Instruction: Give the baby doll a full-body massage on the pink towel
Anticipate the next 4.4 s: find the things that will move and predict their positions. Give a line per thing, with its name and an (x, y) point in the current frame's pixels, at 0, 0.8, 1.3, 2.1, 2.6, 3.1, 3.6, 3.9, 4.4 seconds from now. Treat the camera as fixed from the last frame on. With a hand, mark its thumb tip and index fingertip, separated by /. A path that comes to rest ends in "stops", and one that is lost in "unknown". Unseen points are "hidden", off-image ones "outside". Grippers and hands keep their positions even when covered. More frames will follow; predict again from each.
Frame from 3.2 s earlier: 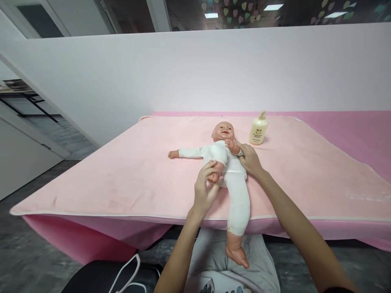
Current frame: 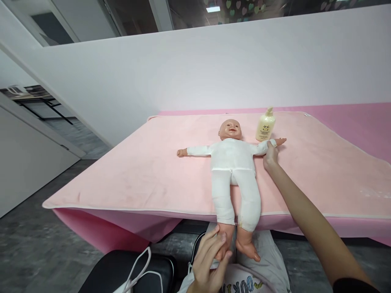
left hand: (223, 251)/(225, 240) (221, 174)/(224, 159) (212, 179)/(211, 168) (208, 216)/(208, 198) (223, 172)/(224, 159) (214, 205)/(194, 194) (225, 230)/(216, 224) (222, 178)/(216, 172) (228, 194)/(221, 187)
right hand: (267, 142)/(280, 137) (245, 150)/(240, 141) (249, 146)/(251, 135) (269, 136)/(278, 128) (242, 152)/(239, 141) (256, 139)/(257, 135) (268, 142)/(269, 139) (247, 147)/(246, 136) (249, 145)/(251, 136)

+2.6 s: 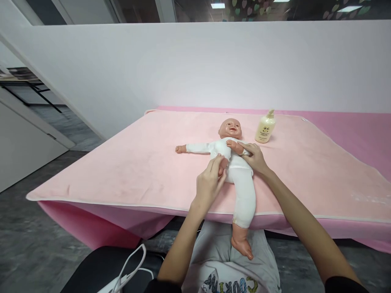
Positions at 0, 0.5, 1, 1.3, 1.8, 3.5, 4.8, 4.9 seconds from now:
left hand: (223, 171)/(224, 157) (212, 203)/(193, 191) (222, 228)/(214, 222) (222, 176)/(215, 170) (226, 192)/(220, 185) (220, 226)/(212, 218) (214, 234)/(206, 222) (214, 238)/(206, 217)
right hand: (242, 152)/(239, 140) (256, 140)/(257, 136) (267, 143)/(268, 141) (247, 147)/(246, 136) (249, 145)/(251, 136) (263, 141)/(263, 140) (250, 144)/(250, 147) (245, 146)/(247, 145)

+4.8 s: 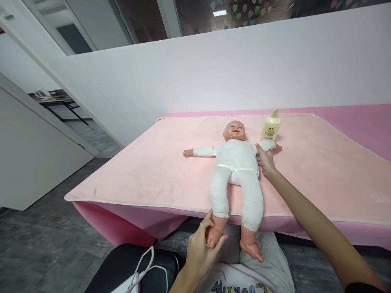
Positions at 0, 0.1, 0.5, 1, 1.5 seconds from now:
baby doll in white bodysuit: (236, 164) (236, 164) (236, 160) (235, 151) (233, 153)
left hand: (222, 234)/(214, 222) (222, 238)/(214, 217) (223, 184)/(217, 177) (220, 151)/(221, 153) (208, 144)/(209, 144)
right hand: (255, 145)/(256, 147) (250, 147)/(253, 146) (248, 149)/(251, 145) (243, 152)/(244, 141) (242, 150)/(244, 142)

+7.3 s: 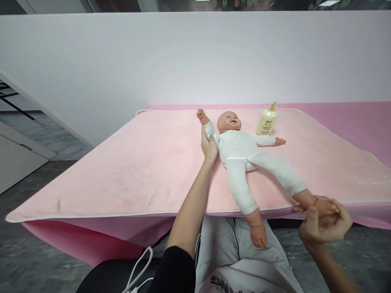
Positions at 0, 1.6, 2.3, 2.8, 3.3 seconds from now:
left hand: (211, 135)/(204, 125) (219, 142)/(226, 131) (210, 136)/(201, 127) (221, 143)/(227, 133) (210, 139)/(201, 127)

